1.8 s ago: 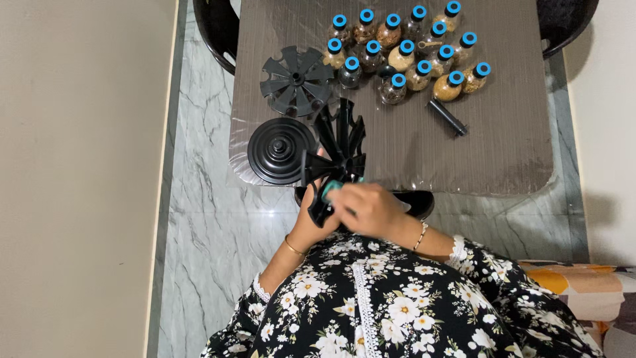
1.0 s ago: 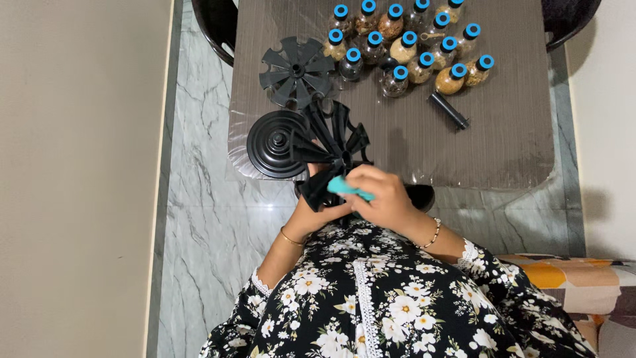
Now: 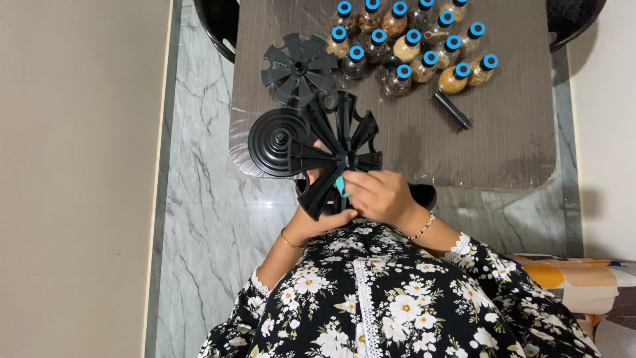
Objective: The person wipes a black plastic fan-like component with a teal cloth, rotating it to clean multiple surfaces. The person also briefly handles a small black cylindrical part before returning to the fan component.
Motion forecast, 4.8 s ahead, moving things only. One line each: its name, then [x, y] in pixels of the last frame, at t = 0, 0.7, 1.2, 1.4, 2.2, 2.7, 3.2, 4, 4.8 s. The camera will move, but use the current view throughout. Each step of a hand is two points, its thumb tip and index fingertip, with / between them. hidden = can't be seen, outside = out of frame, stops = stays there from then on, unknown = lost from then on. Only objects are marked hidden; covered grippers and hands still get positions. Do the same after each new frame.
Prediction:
black spoked plastic rack wheel: [340, 157] [340, 158] [339, 158] [338, 156] [340, 159] [331, 158] [322, 156] [328, 159] [318, 147]
teal cloth: [341, 185] [340, 188] [355, 188] [360, 182] [357, 194] [323, 201] [349, 202] [333, 198] [362, 169]
left hand: [355, 214]/[335, 157] [360, 222]/[320, 145] [363, 229]/[351, 168] [357, 232]/[346, 168] [328, 215]/[333, 154] [296, 200]/[321, 148] [313, 181]/[300, 140] [308, 197]/[306, 153] [315, 181]/[307, 151]
right hand: [353, 199]/[347, 189] [346, 203]/[340, 191] [341, 195]/[344, 188] [345, 180]/[354, 170] [342, 193]/[343, 185] [331, 214]/[327, 209] [336, 202]/[335, 192] [338, 194]/[332, 191] [347, 163]/[360, 152]

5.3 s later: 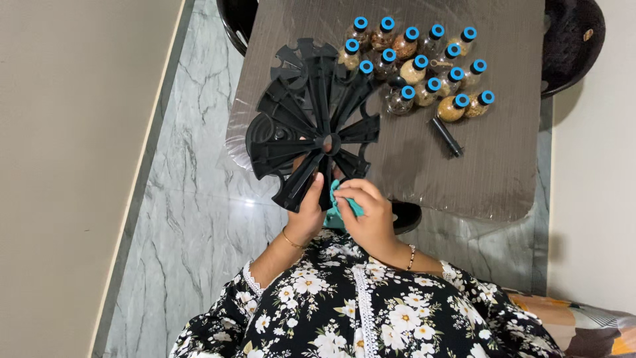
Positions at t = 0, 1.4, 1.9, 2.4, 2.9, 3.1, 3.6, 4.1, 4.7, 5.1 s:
black spoked plastic rack wheel: [322, 140] [343, 140] [328, 132] [321, 120] [316, 117] [324, 118] [332, 134] [341, 136] [312, 127] [314, 131]
teal cloth: [343, 206] [363, 186] [349, 187] [356, 175] [358, 166] [349, 174] [365, 171] [366, 183] [352, 186] [358, 188]
left hand: [320, 176]/[321, 155] [338, 176]/[343, 154] [323, 168]/[322, 145] [320, 152]/[316, 131] [319, 152]/[316, 131] [323, 153]/[321, 131] [324, 164]/[322, 140] [330, 173]/[329, 148] [310, 164]/[300, 137] [310, 166]/[302, 138]
right hand: [339, 196]/[339, 191] [356, 164]/[361, 161] [347, 169]/[351, 165] [353, 159]/[361, 158] [359, 159]/[360, 158] [343, 148]/[343, 146] [363, 150]/[369, 145] [362, 162]/[365, 151] [350, 177]/[348, 166] [359, 167]/[358, 158]

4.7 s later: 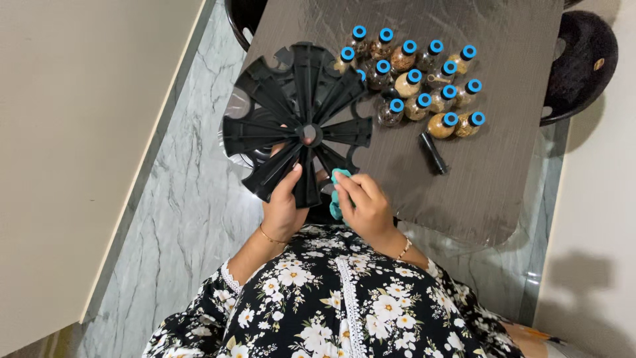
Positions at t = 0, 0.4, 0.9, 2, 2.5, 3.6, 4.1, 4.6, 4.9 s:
black spoked plastic rack wheel: [305, 131] [306, 135] [309, 136] [333, 145] [343, 155] [320, 151] [347, 167] [348, 169] [353, 168]
teal cloth: [338, 194] [344, 196] [361, 196] [362, 198] [372, 207] [394, 195] [376, 199] [382, 198] [387, 186]
left hand: [299, 167]/[292, 139] [298, 169]/[294, 141] [300, 169]/[295, 139] [318, 177]/[319, 152] [327, 184]/[333, 162] [306, 181]/[305, 149] [328, 193]/[336, 175] [329, 195]/[330, 168] [332, 194]/[335, 165]
right hand: [337, 185]/[336, 174] [348, 176]/[347, 167] [363, 171]/[364, 162] [363, 168]/[356, 160] [379, 159]/[377, 154] [409, 163]/[404, 158] [387, 162]/[391, 161] [390, 164]/[402, 168] [386, 181]/[394, 168]

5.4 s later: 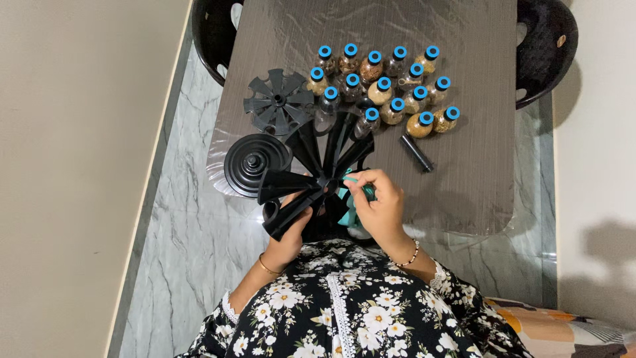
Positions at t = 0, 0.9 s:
teal cloth: [355, 199] [371, 185]
right hand: [351, 181]/[358, 181] [360, 176]/[367, 169]

